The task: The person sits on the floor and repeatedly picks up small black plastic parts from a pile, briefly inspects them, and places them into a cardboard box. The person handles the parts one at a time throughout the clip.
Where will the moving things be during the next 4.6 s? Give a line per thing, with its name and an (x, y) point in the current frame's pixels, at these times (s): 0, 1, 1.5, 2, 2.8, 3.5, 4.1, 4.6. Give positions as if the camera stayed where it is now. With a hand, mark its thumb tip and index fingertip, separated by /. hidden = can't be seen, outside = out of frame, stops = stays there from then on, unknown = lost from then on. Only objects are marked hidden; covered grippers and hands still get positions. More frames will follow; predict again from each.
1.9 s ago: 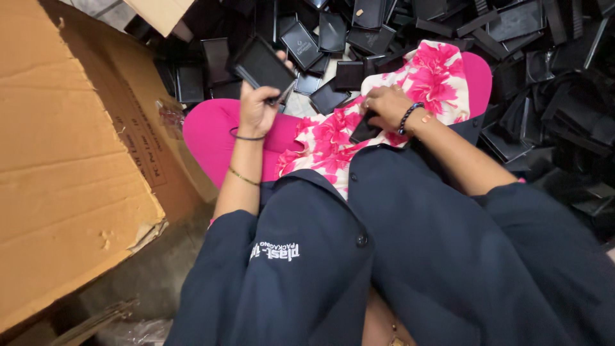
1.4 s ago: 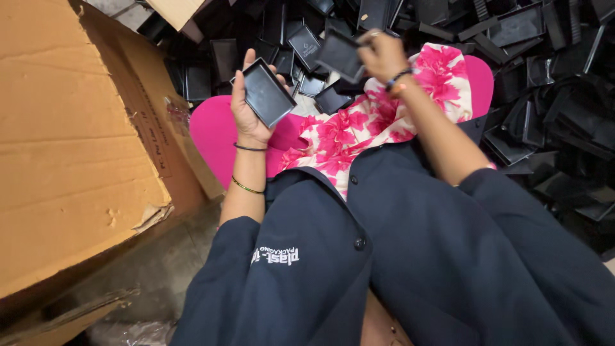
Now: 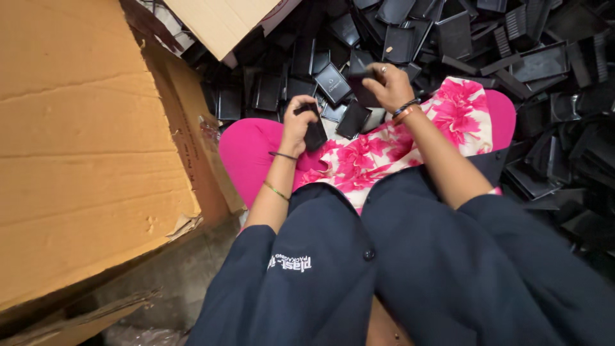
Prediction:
black plastic tray: (311, 126) (327, 103) (332, 87) hidden hidden hidden hidden hidden
black plastic case half: (363, 87) (339, 106) (339, 96) hidden hidden hidden hidden hidden
black plastic case half: hidden hidden hidden hidden (284, 73) (315, 78) (325, 72) hidden
black plastic case half: hidden hidden hidden hidden (304, 60) (326, 77) (332, 74) hidden
left hand: (318, 107)/(314, 97) (310, 81)/(328, 74) (340, 78)/(332, 53) unknown
right hand: (363, 83)/(364, 70) (333, 119)/(336, 93) (344, 107)/(343, 95) (329, 96)/(332, 93) (301, 74)/(313, 69) (328, 95)/(332, 70) (344, 90)/(344, 77) (334, 98)/(336, 84)

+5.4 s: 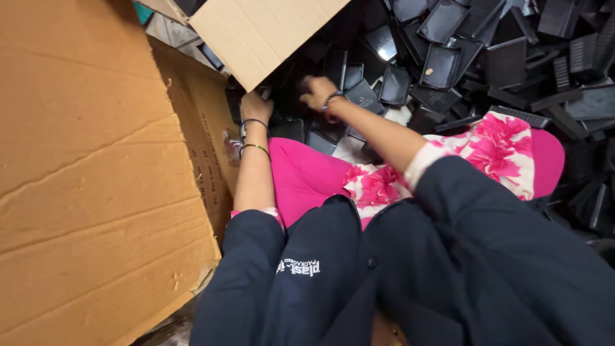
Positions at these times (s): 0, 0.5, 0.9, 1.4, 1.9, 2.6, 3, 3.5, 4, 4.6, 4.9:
black plastic case half: (296, 94) (392, 83) (395, 82) (437, 74) (389, 93) (386, 63) hidden hidden hidden hidden hidden
black plastic case half: hidden hidden hidden (345, 66) (373, 89) (377, 59) hidden hidden hidden hidden hidden
black plastic case half: hidden hidden hidden hidden hidden hidden hidden (504, 31) (438, 69) (414, 77) (411, 71)
ribbed black plastic case half: hidden hidden hidden hidden hidden hidden hidden (550, 14) (459, 69) (429, 74) (419, 75)
left hand: (274, 99)/(254, 85) (372, 68)/(385, 58) (350, 63)/(380, 58) (359, 58)/(345, 54) (354, 66)/(375, 57) (381, 68)/(373, 43) unknown
right hand: (295, 94)/(298, 78) (393, 105)/(406, 78) (393, 108)/(404, 81) (421, 99)/(441, 70) (376, 119)/(386, 87) (385, 102)/(390, 75) unknown

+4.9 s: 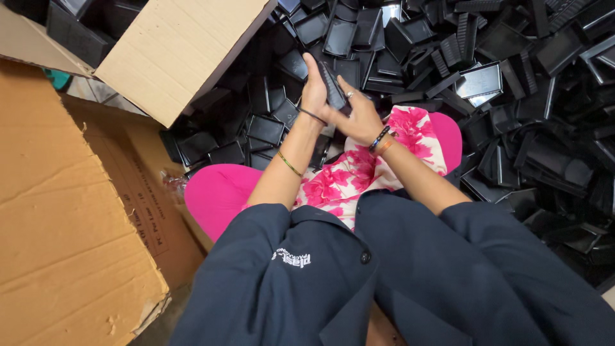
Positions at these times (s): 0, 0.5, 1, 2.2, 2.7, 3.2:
black plastic case half: (325, 85) (317, 75) hidden hidden hidden hidden
ribbed black plastic case half: (332, 86) (323, 78) hidden hidden hidden hidden
black plastic case half: hidden hidden hidden (328, 35) (299, 80) (295, 100)
ribbed black plastic case half: hidden hidden hidden (438, 120) (320, 68) (304, 100)
left hand: (305, 54)/(334, 69) (321, 58)/(291, 53) (287, 22)/(273, 5) (325, 48)/(318, 30) (276, 54)/(293, 45) (268, 72)/(299, 73)
right hand: (329, 109)/(341, 75) (333, 106)/(337, 85) (404, 83)/(408, 73) (422, 137)/(447, 109) (329, 76)/(336, 57) (309, 135)/(317, 103)

